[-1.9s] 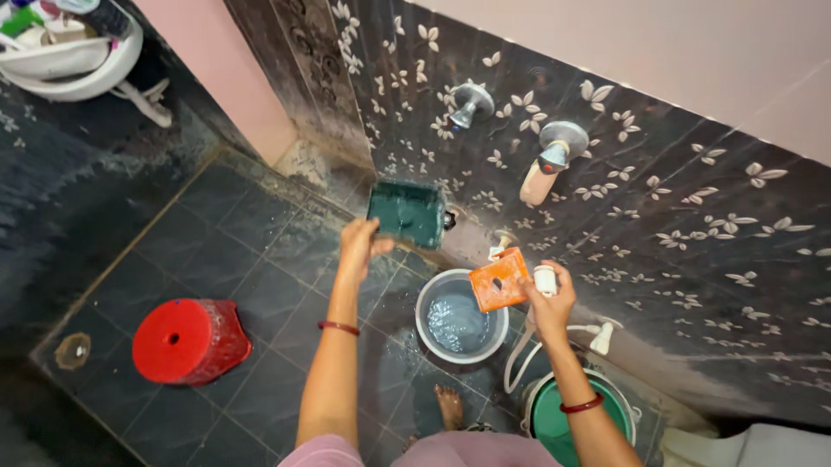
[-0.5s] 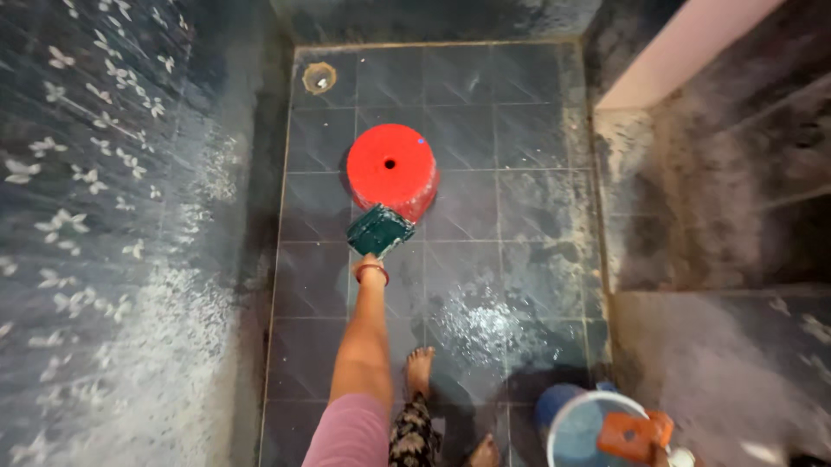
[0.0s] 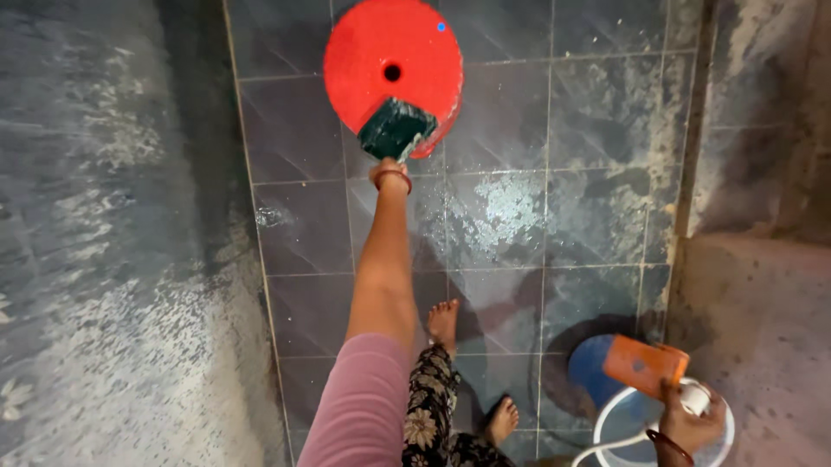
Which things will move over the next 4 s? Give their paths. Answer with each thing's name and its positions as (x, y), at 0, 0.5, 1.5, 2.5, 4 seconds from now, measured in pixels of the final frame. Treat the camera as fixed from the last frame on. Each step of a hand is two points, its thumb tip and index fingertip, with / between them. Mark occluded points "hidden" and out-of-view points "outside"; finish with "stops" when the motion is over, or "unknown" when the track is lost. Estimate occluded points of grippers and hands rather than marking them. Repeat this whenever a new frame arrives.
orange plastic soap tray: (644, 366) (603, 343) (587, 303) (368, 396) outside
white hand sprayer with hose: (693, 398) (652, 369) outside outside outside
left hand: (389, 152)/(390, 154) (493, 226)/(492, 227) (544, 309)/(553, 283) (331, 402)/(331, 371) outside/(178, 465)
right hand: (666, 372)/(694, 381) (626, 358)/(651, 351) outside outside outside

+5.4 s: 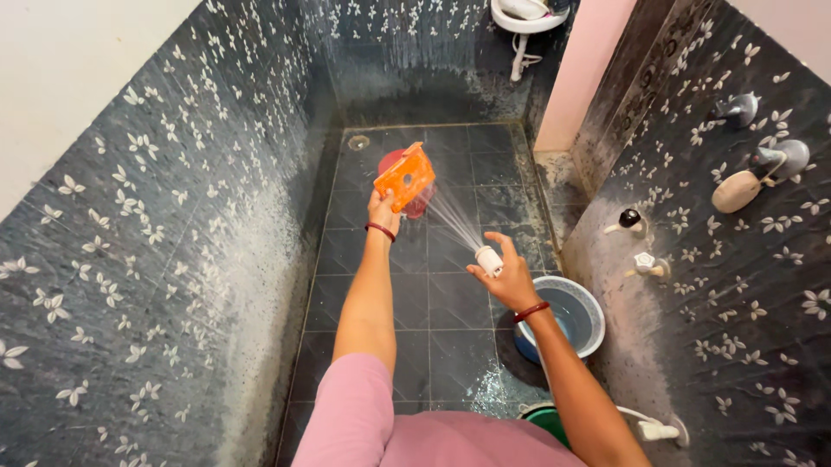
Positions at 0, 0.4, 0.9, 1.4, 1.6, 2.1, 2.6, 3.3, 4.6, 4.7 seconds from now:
orange plastic soap tray: (405, 178) (398, 170) (400, 173) (406, 183) (408, 188) (415, 199) (482, 231) (478, 245) (412, 194) (411, 192)
white hand sprayer with hose: (490, 261) (477, 267) (479, 270) (494, 260) (492, 262) (493, 260) (515, 241) (512, 239) (513, 276) (511, 279)
left hand: (391, 183)/(390, 171) (383, 178)/(381, 166) (385, 178)/(382, 167) (393, 187)/(391, 176) (395, 187)/(396, 178) (412, 202)/(416, 195) (459, 253)/(468, 247) (464, 237)/(459, 225) (418, 186)/(408, 172) (417, 185)/(408, 172)
right hand: (469, 267)/(489, 233) (458, 274)/(477, 239) (460, 278)/(477, 241) (471, 270)/(490, 232) (472, 270)/(492, 233) (472, 267)/(491, 235) (493, 243)/(528, 224) (496, 246)/(519, 221) (493, 284)/(508, 242) (492, 288)/(505, 244)

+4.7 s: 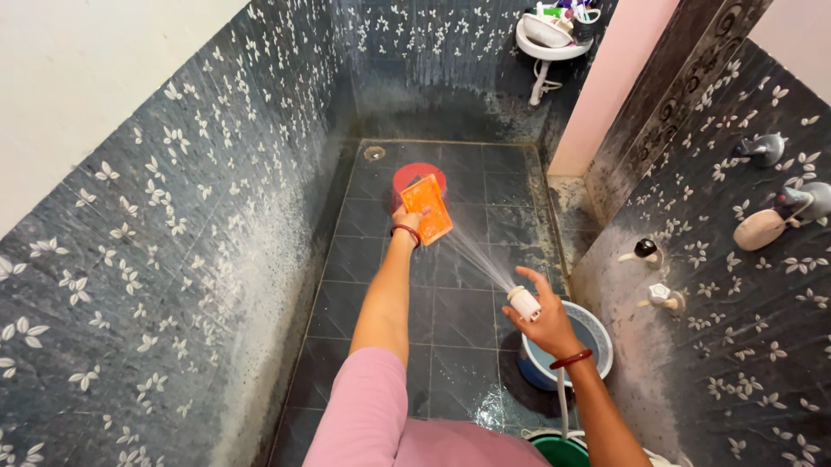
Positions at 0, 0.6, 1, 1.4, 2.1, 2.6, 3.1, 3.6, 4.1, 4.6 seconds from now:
orange plastic soap tray: (426, 210) (424, 210) (424, 209) (424, 206) (422, 190) (412, 190) (416, 190) (419, 192) (421, 197) (436, 215)
white hand sprayer with hose: (525, 304) (532, 301) (530, 301) (520, 307) (517, 306) (522, 311) (524, 304) (514, 317) (526, 314) (524, 324)
left hand: (432, 204)/(424, 190) (429, 205)/(422, 191) (429, 205)/(422, 193) (428, 201)/(422, 187) (418, 192)/(418, 180) (406, 192)/(405, 180) (412, 191)/(410, 179) (415, 192)/(414, 181) (420, 199)/(418, 187) (437, 208)/(435, 197)
right hand: (504, 311)/(520, 269) (510, 308)/(528, 266) (509, 308)/(526, 267) (501, 318)/(513, 273) (500, 316)/(516, 271) (504, 319)/(519, 272) (506, 313)/(524, 268) (496, 327)/(511, 279) (506, 323)/(524, 276) (504, 331)/(522, 282)

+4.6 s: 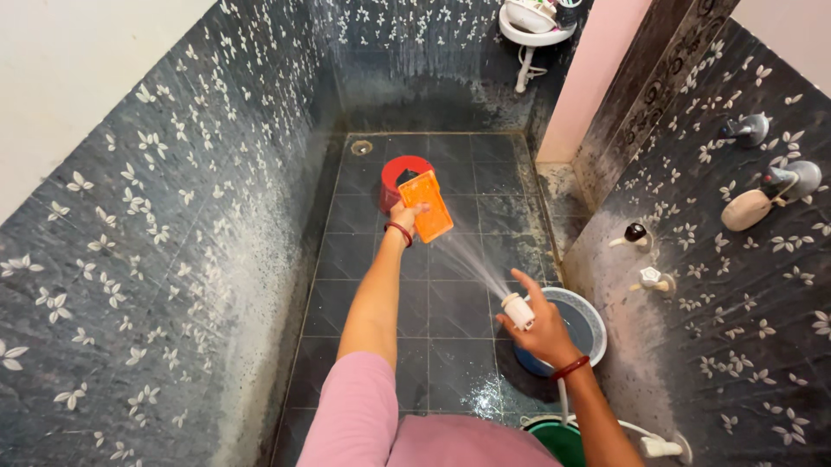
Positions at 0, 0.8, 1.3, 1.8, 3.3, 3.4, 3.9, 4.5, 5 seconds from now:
orange plastic soap tray: (426, 206) (423, 206) (436, 220) (437, 232) (441, 216) (440, 218) (458, 222) (468, 213) (469, 219)
left hand: (427, 199)/(424, 188) (428, 210)/(417, 197) (419, 192)/(426, 204) (427, 204)/(419, 211) (416, 191)/(418, 189) (411, 191)/(420, 193) (435, 208)/(432, 200) (457, 207)/(455, 201) (455, 211)/(445, 206)

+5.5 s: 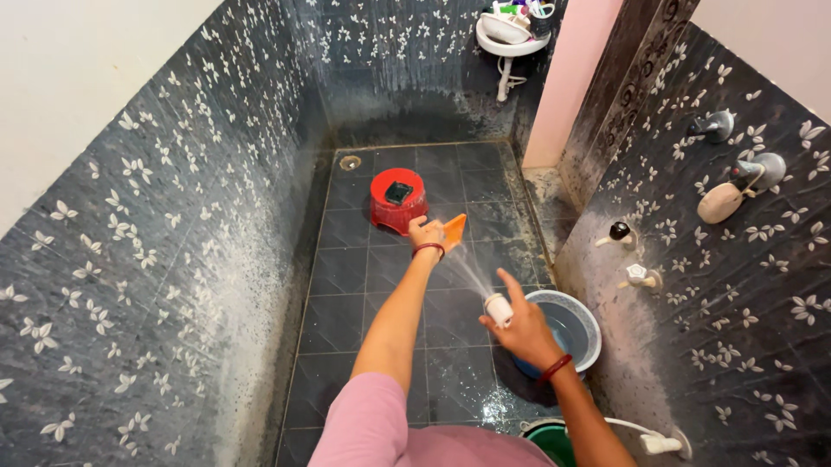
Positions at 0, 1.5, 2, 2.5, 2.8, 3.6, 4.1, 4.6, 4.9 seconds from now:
orange plastic soap tray: (452, 233) (441, 220) (444, 219) (446, 221) (422, 222) (444, 225) (458, 297) (452, 294) (480, 294)
white hand sprayer with hose: (499, 310) (531, 299) (526, 301) (525, 295) (509, 312) (509, 288) (474, 271) (466, 283) (486, 288)
left hand: (441, 220)/(423, 209) (439, 253)/(445, 245) (443, 252)/(450, 244) (445, 255)/(453, 246) (432, 234)/(423, 221) (436, 222)/(436, 216) (501, 310)/(493, 272) (492, 304)/(488, 287) (505, 313)/(503, 297)
right hand: (482, 320)/(503, 269) (507, 310)/(530, 256) (505, 312)/(527, 257) (505, 303)/(530, 256) (490, 323)/(508, 270) (486, 295)/(515, 246) (455, 281)/(481, 239) (456, 258)/(463, 252) (465, 221)/(452, 226)

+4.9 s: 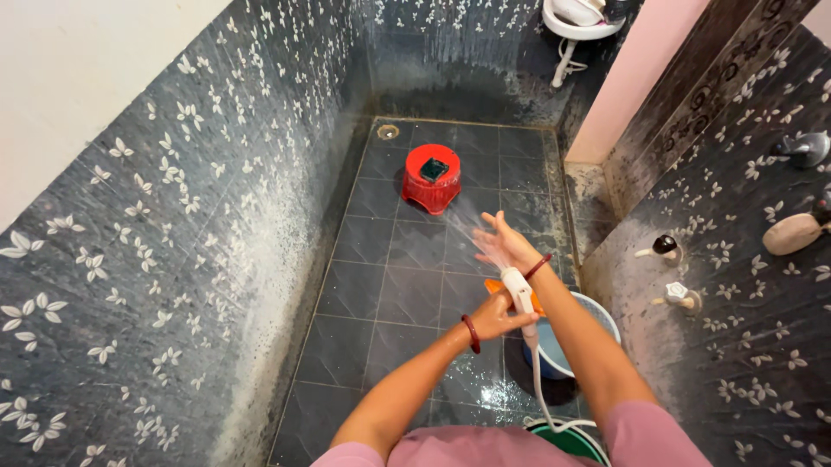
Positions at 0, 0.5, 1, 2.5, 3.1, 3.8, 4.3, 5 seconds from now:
orange plastic soap tray: (509, 293) (520, 310) (516, 306) (539, 284) (545, 293) (536, 269) (516, 274) (443, 174)
white hand sprayer with hose: (517, 288) (528, 302) (522, 298) (553, 302) (555, 324) (552, 299) (580, 284) (528, 293)
left hand: (534, 318)/(533, 301) (541, 335)/(541, 314) (535, 333)/(535, 315) (556, 338)/(563, 317) (555, 357)/(560, 332) (547, 329)/(558, 303) (508, 295)/(521, 277) (424, 178)/(425, 175)
right hand: (501, 214)/(483, 216) (471, 232)/(466, 235) (468, 244)/(462, 236) (539, 232)/(530, 226) (519, 193)/(521, 204) (543, 322)/(548, 288) (557, 287)/(566, 282) (514, 297)/(526, 299)

